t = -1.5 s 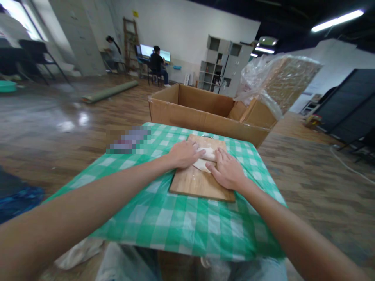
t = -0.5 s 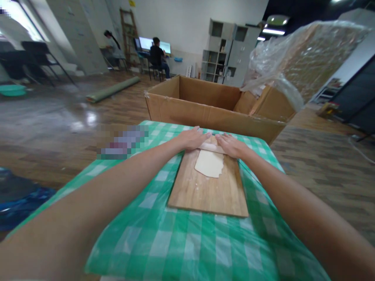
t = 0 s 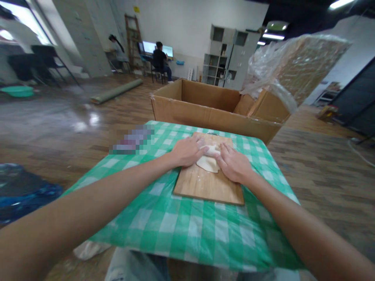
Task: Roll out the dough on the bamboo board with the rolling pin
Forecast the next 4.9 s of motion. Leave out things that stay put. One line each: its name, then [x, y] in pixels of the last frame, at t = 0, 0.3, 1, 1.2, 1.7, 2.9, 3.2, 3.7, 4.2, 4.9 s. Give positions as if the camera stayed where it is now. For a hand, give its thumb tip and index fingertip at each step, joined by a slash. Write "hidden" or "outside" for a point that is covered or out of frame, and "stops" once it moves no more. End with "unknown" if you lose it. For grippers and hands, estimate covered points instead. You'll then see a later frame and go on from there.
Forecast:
wooden rolling pin: [211, 151] [208, 162] [209, 172] [209, 173] [206, 173] [255, 143] [259, 135] [214, 158] [213, 169] [215, 183]
flat sheet of white dough: [209, 160] [209, 160] [209, 160] [209, 160] [209, 159] [212, 151] [215, 169] stops
left hand: [209, 148]/[204, 144] [204, 172]/[202, 153] [193, 198]/[198, 168] [192, 200]/[198, 170] [204, 154]/[205, 150] [221, 144]/[219, 137] [211, 186]/[217, 173] [207, 150]/[207, 149] [204, 177]/[205, 158] [197, 231]/[208, 186]
right hand: [216, 155]/[219, 146] [211, 185]/[219, 159] [210, 216]/[218, 176] [209, 220]/[217, 178] [222, 184]/[221, 171] [264, 162]/[263, 162] [265, 157]/[265, 156] [223, 164]/[226, 165] [218, 179]/[219, 158] [222, 236]/[224, 187]

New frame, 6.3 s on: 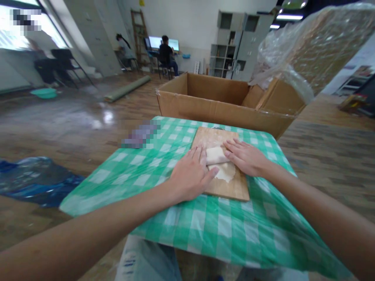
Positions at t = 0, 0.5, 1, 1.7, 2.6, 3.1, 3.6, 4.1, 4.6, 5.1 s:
wooden rolling pin: [216, 158] [215, 149] [213, 145] [210, 151] [212, 143] [209, 157] [208, 145] [212, 142] [208, 156] [209, 151]
left hand: [217, 169]/[206, 151] [208, 141]/[202, 133] [205, 137]/[206, 133] [203, 146]/[205, 139] [213, 131]/[213, 125] [197, 161]/[193, 143] [204, 138]/[202, 131] [209, 133]/[209, 127] [196, 163]/[193, 141] [201, 156]/[194, 137]
right hand: [226, 155]/[223, 146] [217, 139]/[213, 135] [218, 135]/[216, 130] [211, 151]/[218, 138] [214, 141]/[216, 134] [198, 175]/[207, 149] [208, 144]/[211, 137] [212, 140]/[210, 132] [194, 173]/[206, 148] [202, 156]/[208, 143]

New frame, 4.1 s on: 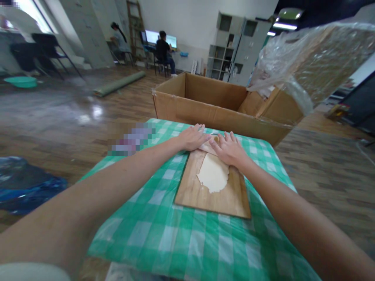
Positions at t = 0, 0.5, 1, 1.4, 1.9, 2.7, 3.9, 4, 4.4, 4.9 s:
wooden rolling pin: [210, 149] [208, 168] [209, 161] [207, 149] [208, 154] [209, 154] [215, 160] [215, 158] [216, 154] [217, 150]
left hand: [208, 139]/[207, 133] [194, 174]/[192, 150] [199, 166]/[193, 145] [205, 141]/[199, 134] [204, 150]/[200, 138] [210, 150]/[203, 139] [214, 168]/[207, 151] [215, 162]/[208, 148] [215, 146]/[209, 134] [215, 141]/[205, 131]
right hand: [212, 148]/[209, 139] [193, 188]/[205, 158] [202, 169]/[208, 152] [210, 141]/[207, 136] [210, 150]/[212, 141] [213, 154]/[214, 142] [223, 166]/[228, 154] [224, 159]/[226, 150] [224, 148]/[224, 140] [222, 140]/[220, 134]

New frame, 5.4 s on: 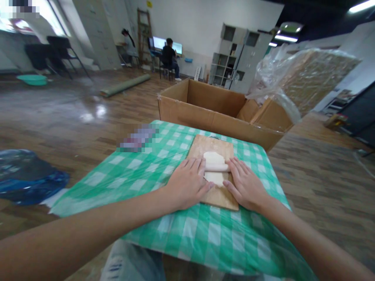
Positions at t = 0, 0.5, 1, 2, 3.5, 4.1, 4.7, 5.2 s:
wooden rolling pin: [216, 167] [212, 158] [208, 151] [213, 153] [208, 152] [209, 169] [208, 155] [210, 155]
left hand: [214, 183]/[207, 163] [214, 162]/[205, 150] [208, 144]/[197, 135] [212, 151]/[201, 139] [204, 145]/[195, 140] [202, 188]/[196, 162] [207, 153]/[197, 142] [208, 151]/[199, 144]
right hand: [224, 183]/[227, 163] [222, 156]/[223, 148] [213, 141]/[213, 132] [215, 143]/[216, 137] [214, 148]/[212, 144] [220, 197]/[221, 168] [216, 157]/[216, 147] [220, 150]/[216, 147]

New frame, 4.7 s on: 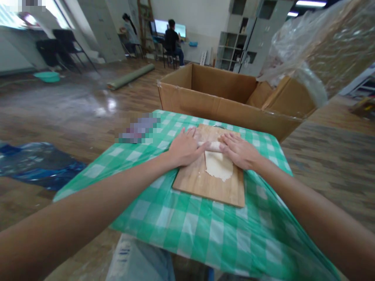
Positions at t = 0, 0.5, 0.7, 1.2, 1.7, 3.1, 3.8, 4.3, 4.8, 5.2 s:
wooden rolling pin: [212, 146] [214, 146] [214, 150] [216, 164] [216, 147] [218, 167] [212, 149] [216, 165] [218, 170] [217, 173]
left hand: [210, 144]/[200, 132] [212, 142]/[202, 134] [213, 160]/[204, 140] [212, 195]/[205, 161] [216, 151]/[207, 134] [210, 196]/[208, 165] [210, 157]/[203, 144] [211, 199]/[206, 164] [214, 204]/[206, 166] [209, 208]/[204, 171]
right hand: [220, 148]/[221, 137] [225, 141]/[221, 138] [227, 157]/[225, 144] [233, 196]/[233, 166] [228, 144]/[229, 135] [233, 199]/[235, 167] [224, 152]/[224, 141] [231, 190]/[233, 160] [235, 205]/[235, 170] [235, 212]/[236, 174]

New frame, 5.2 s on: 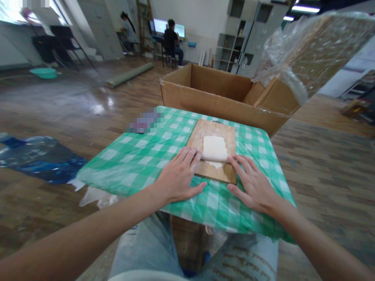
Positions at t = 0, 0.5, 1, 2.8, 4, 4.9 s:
wooden rolling pin: [213, 157] [213, 159] [213, 162] [217, 135] [235, 126] [205, 151]
flat sheet of white dough: [215, 151] [215, 151] [215, 151] [215, 151] [219, 152] [206, 148]
left hand: [206, 184]/[202, 155] [207, 188]/[203, 158] [205, 190]/[202, 158] [214, 117]/[211, 119] [210, 142]/[207, 138] [196, 139]/[198, 133]
right hand: [227, 187]/[229, 158] [226, 187]/[229, 160] [223, 193]/[231, 163] [228, 131]/[230, 132] [239, 137]/[242, 139] [214, 156]/[220, 156]

